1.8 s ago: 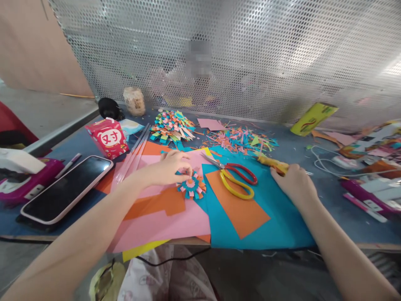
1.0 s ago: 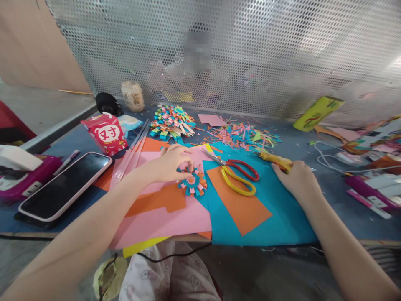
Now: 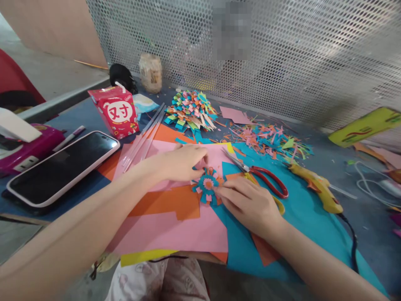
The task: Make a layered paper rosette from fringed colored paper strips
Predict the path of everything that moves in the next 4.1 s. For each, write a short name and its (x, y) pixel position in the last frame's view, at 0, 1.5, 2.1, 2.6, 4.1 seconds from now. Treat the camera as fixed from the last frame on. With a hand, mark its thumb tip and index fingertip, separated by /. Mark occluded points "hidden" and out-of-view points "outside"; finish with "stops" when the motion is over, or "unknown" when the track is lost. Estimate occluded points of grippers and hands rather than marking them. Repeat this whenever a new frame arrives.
layered paper rosette: (208, 185) (208, 185) (208, 185) (217, 180) (222, 144)
left hand: (201, 170)/(204, 165) (202, 171)/(203, 166) (206, 175)/(200, 169) (216, 183)/(219, 162) (228, 152)/(215, 136)
right hand: (222, 192)/(215, 192) (222, 199)/(208, 179) (227, 182)/(227, 163) (228, 182)/(235, 153) (222, 150)/(231, 141)

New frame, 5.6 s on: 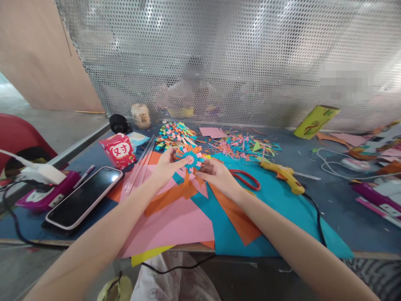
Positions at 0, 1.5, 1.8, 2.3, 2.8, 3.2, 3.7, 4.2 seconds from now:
layered paper rosette: (190, 159) (183, 153) (180, 150) (184, 163) (192, 180) (190, 182) stops
notched pink paper sheet: (212, 132) (212, 132) (212, 132) (212, 132) (212, 132) (212, 132) (209, 132) (226, 101)
left hand: (193, 160)/(184, 152) (179, 152)/(173, 145) (176, 149)/(171, 142) (182, 156)/(179, 153) (189, 171)/(191, 167) (187, 167)/(189, 166) (187, 166)/(189, 167) (185, 160)/(186, 164)
right hand: (195, 174)/(199, 166) (197, 176)/(197, 181) (200, 170)/(198, 179) (207, 167)/(204, 160) (220, 139)/(219, 139) (216, 141)/(216, 136) (211, 138)/(212, 133) (239, 103)/(237, 106)

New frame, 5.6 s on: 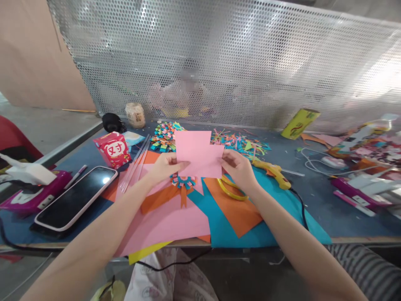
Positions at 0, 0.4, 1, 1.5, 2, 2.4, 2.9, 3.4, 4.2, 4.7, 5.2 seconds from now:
notched pink paper sheet: (197, 154) (176, 135) (174, 131) (166, 124) (174, 126) (180, 131) (180, 131) (179, 133) stops
red and yellow scissors: (231, 186) (226, 179) (230, 167) (235, 164) (229, 171) stops
left hand: (189, 164)/(188, 162) (176, 147)/(173, 149) (175, 145)/(170, 147) (171, 140)/(163, 144) (176, 144)/(170, 146) (183, 148)/(174, 153) (180, 148)/(174, 154) (178, 147)/(170, 156) (178, 149)/(171, 156) (178, 148)/(173, 154) (178, 148)/(173, 153)
right hand: (220, 158)/(217, 155) (227, 179)/(226, 171) (233, 170)/(232, 160) (222, 166)/(237, 161) (218, 174)/(230, 171) (218, 176)/(229, 174) stops

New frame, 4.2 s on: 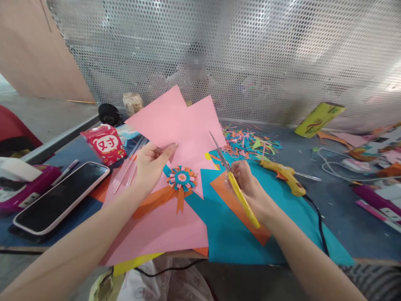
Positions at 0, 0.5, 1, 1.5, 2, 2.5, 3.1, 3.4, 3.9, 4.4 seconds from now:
notched pink paper sheet: (179, 129) (179, 129) (180, 130) (182, 131) (183, 132) (187, 136) (188, 138) (188, 138) (191, 140) (195, 145)
left hand: (175, 146)/(167, 155) (175, 146)/(169, 152) (174, 146)/(170, 151) (178, 148)/(169, 155) (180, 149)/(173, 153) (185, 152)/(181, 150) (189, 152)/(184, 150) (190, 153)/(184, 151) (192, 155)/(186, 154) (195, 159)/(189, 156)

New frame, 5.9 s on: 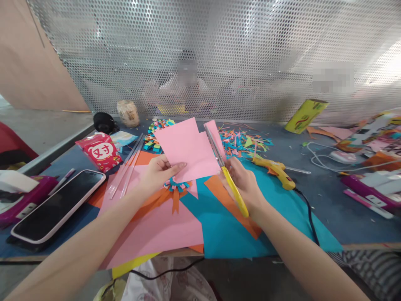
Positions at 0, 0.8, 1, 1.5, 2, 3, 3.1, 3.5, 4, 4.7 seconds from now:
notched pink paper sheet: (187, 150) (201, 148) stops
pink paper strip: (216, 138) (204, 176) (207, 179) (197, 168) (207, 184) (207, 169) (207, 169) (201, 167) (163, 141) (169, 145)
red and yellow scissors: (225, 171) (227, 164) (224, 167) (220, 167) (221, 167) (232, 164) (231, 164) (226, 168) (221, 176) (218, 179)
left hand: (188, 166)/(183, 163) (198, 152)/(189, 144) (203, 176)/(195, 161) (196, 166)/(188, 144) (207, 190)/(203, 157) (209, 175)/(202, 172) (209, 174)/(202, 175) (210, 172)/(201, 171) (184, 147)/(181, 155) (190, 151)/(184, 160)
right hand: (215, 173)/(227, 176) (221, 168)/(232, 167) (217, 168)/(229, 168) (213, 168)/(226, 170) (207, 176)/(224, 165) (213, 171)/(227, 162) (213, 172)/(227, 162) (209, 177)/(224, 166) (209, 182)/(220, 173) (205, 186)/(217, 179)

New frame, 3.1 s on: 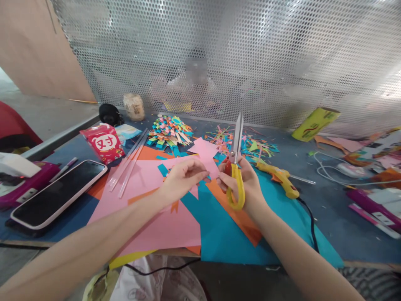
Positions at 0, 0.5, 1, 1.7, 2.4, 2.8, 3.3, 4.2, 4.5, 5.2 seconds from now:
pink paper strip: (212, 170) (206, 168) (170, 137) (176, 142) (176, 143) (177, 142) (178, 142) (180, 143) (181, 145) (184, 146)
red and yellow scissors: (236, 167) (231, 171) (224, 179) (221, 181) stops
left hand: (212, 175)/(205, 176) (214, 173)/(204, 171) (189, 145)/(186, 153) (195, 150)/(188, 158) (196, 151)/(188, 159) (196, 151)/(188, 159) (196, 151)/(188, 159) (196, 148)/(189, 159) (196, 150)/(191, 161) (201, 152)/(192, 164)
right hand: (217, 173)/(232, 165) (212, 178)/(229, 169) (211, 184)/(224, 176) (207, 187)/(220, 181) stops

